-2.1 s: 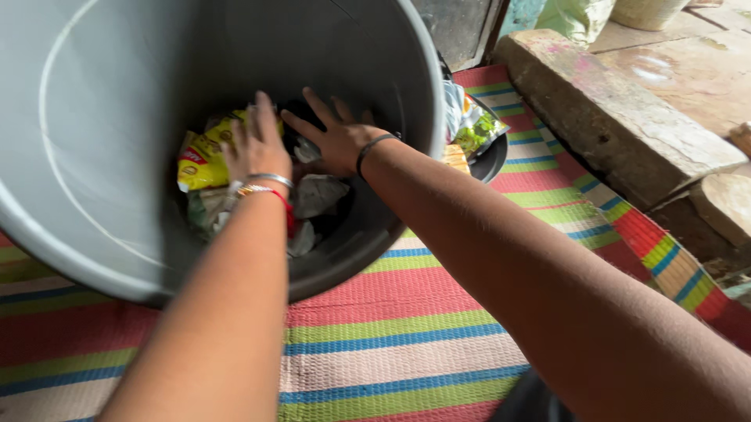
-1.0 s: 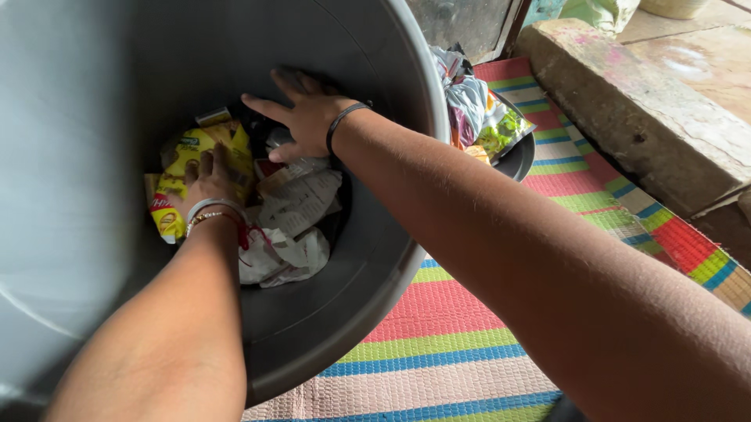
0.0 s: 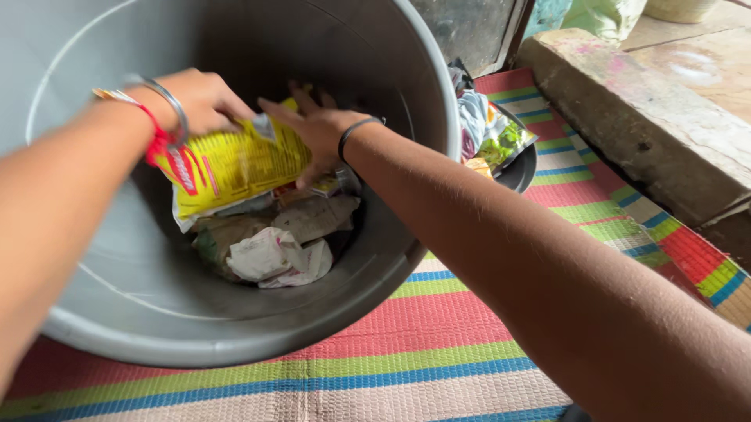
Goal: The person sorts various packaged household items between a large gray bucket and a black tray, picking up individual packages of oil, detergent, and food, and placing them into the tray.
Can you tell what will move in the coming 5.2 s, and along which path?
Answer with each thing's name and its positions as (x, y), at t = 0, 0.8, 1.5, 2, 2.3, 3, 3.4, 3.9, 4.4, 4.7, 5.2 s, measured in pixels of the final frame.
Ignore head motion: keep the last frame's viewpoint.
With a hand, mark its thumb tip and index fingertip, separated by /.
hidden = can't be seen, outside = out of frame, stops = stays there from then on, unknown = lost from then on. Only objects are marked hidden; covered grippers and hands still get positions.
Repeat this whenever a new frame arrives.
large gray plastic bucket: (229, 170) (223, 149) (243, 157) stops
yellow soybean oil pouch: (232, 162) (243, 107) (235, 77) outside outside outside outside (527, 66) (488, 134) (507, 155) (524, 172)
left hand: (234, 128)/(254, 120) (208, 71)/(246, 63) (188, 25)/(232, 11) outside outside outside outside (520, 8)/outside (491, 86)/(503, 81) (496, 141)/(496, 137) (529, 203)/(542, 173)
right hand: (306, 190)/(262, 102) (290, 103)/(280, 65) (279, 57)/(276, 19) outside outside outside outside (553, 10)/(530, 54) (517, 85)/(461, 119) (517, 123)/(468, 137) (553, 171)/(513, 161)

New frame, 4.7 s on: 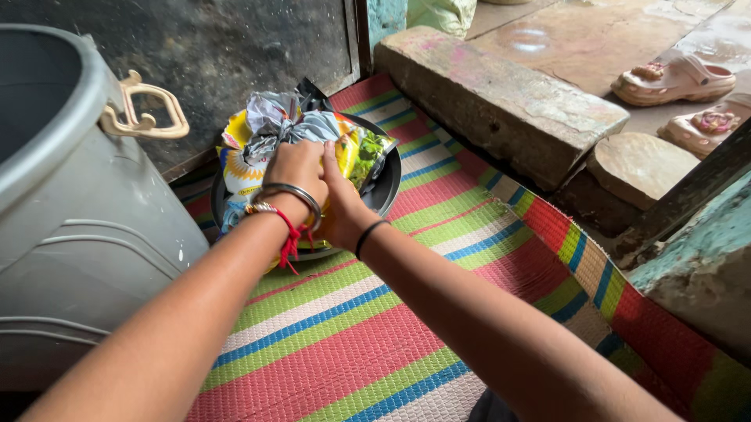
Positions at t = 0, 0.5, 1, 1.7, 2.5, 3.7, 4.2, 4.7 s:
yellow soybean oil pouch: (323, 188) (347, 204) (355, 208) (345, 200) (320, 204) (280, 130) (285, 133) (277, 129)
left hand: (322, 170)/(322, 165) (381, 229)/(388, 192) (327, 199)/(295, 187) (288, 217)/(305, 211) (280, 158)/(279, 175) (236, 116)/(241, 125) (239, 119)/(234, 137) (300, 128)/(284, 103)
right hand: (334, 146)/(298, 170) (399, 186)/(359, 184) (400, 187)/(362, 182) (425, 181)/(375, 167) (386, 202)/(370, 196) (318, 124)/(325, 107) (328, 128)/(337, 119) (307, 132)/(303, 108)

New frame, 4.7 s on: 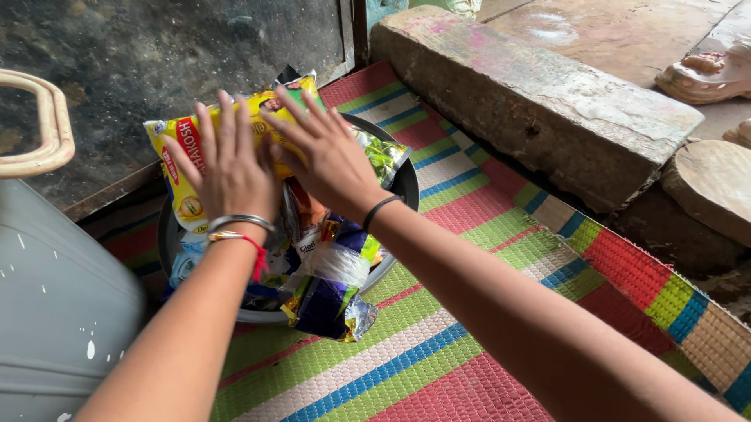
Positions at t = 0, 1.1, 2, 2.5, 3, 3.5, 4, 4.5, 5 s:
yellow soybean oil pouch: (232, 138) (248, 140) stops
taped blue and green packet bundle: (334, 275) (359, 284) (369, 232) (450, 212) (442, 220) (412, 201) (416, 190) (419, 188) (409, 190)
left hand: (267, 139)/(240, 98) (366, 315)/(317, 263) (339, 261)/(341, 246) (399, 221)/(376, 182) (374, 179)/(378, 155) (384, 171)/(378, 176) (384, 187)/(370, 192) (385, 184)/(375, 189) (378, 185)/(367, 189)
right hand: (278, 147)/(270, 107) (374, 336)/(373, 225) (383, 274)/(380, 241) (473, 203)/(462, 204) (463, 203)/(447, 204) (421, 194)/(426, 178) (393, 227)/(411, 189) (389, 220)/(395, 190) (397, 229)/(394, 189)

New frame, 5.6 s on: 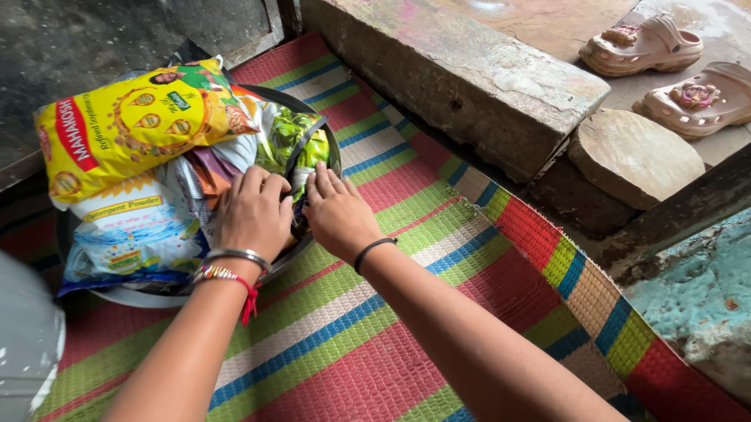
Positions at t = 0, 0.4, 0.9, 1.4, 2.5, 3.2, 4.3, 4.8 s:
taped blue and green packet bundle: (307, 173) (308, 180) (289, 184) (289, 184) (289, 184) (289, 184) (288, 196) (283, 204)
orange and white Glori soap multipack: (254, 237) (243, 234) (242, 231) (238, 234) (196, 258) stops
left hand: (291, 202)/(286, 191) (239, 261)/(211, 272) (239, 278)/(216, 255) (246, 277)/(223, 270) (144, 158)/(53, 87) (257, 174)/(249, 132) (280, 226)/(297, 198) (299, 241)/(296, 228)
right hand: (307, 209)/(313, 174) (291, 236)/(297, 215) (284, 243)/(286, 221) (285, 240)/(286, 215) (153, 146)/(119, 76) (270, 175)/(261, 125) (308, 219)/(329, 183) (295, 226)/(300, 218)

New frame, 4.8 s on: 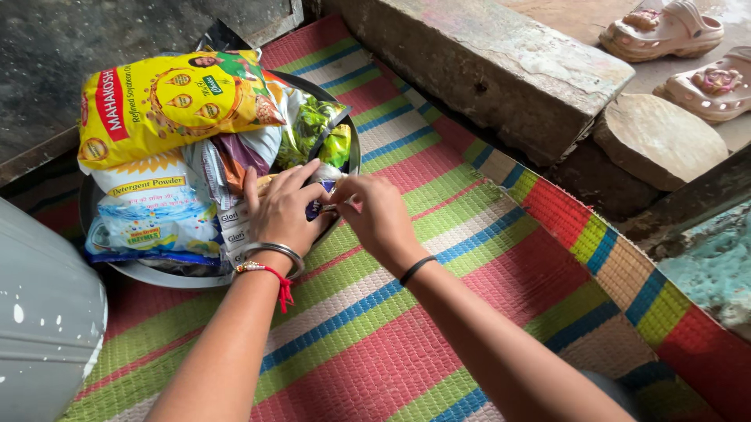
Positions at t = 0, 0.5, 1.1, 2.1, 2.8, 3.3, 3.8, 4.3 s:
left hand: (332, 215)/(330, 202) (327, 203)/(326, 205) (325, 198)/(330, 191) (289, 248)/(290, 219) outside unknown
right hand: (333, 199)/(336, 192) (355, 217)/(344, 212) (349, 221)/(332, 203) (308, 238)/(291, 167) outside unknown

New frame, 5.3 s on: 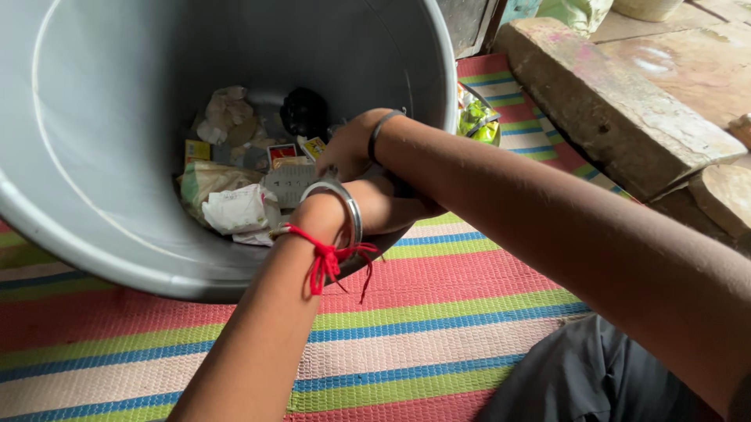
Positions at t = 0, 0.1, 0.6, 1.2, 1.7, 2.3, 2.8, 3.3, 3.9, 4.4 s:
large gray plastic bucket: (223, 135) (227, 136) (242, 164) (257, 187) (263, 191) (274, 195) (271, 189) (273, 186) (264, 174) (252, 171)
orange and white soap pack: hidden hidden hidden hidden hidden (308, 171) (308, 171) (317, 161) (313, 163) (271, 121)
small yellow matchbox: (312, 148) (312, 148) (314, 141) (319, 166) (311, 154) (315, 153) (325, 150) hidden hidden hidden
left hand: (452, 208)/(430, 197) (457, 212)/(434, 203) (327, 180)/(319, 186) (285, 174)/(271, 167) (304, 173)/(291, 164) (302, 182)/(288, 169) (294, 155)/(289, 148) (329, 176)/(302, 166) (308, 183)/(297, 165) (279, 125)/(264, 107)
right hand: (339, 187)/(322, 182) (336, 183)/(319, 177) (322, 177)/(306, 168) (330, 175)/(312, 171) (318, 172)/(304, 151) (331, 170)/(308, 154) (334, 168)/(311, 144) (333, 162)/(313, 148) (329, 152)/(304, 136) (319, 119)/(316, 96)

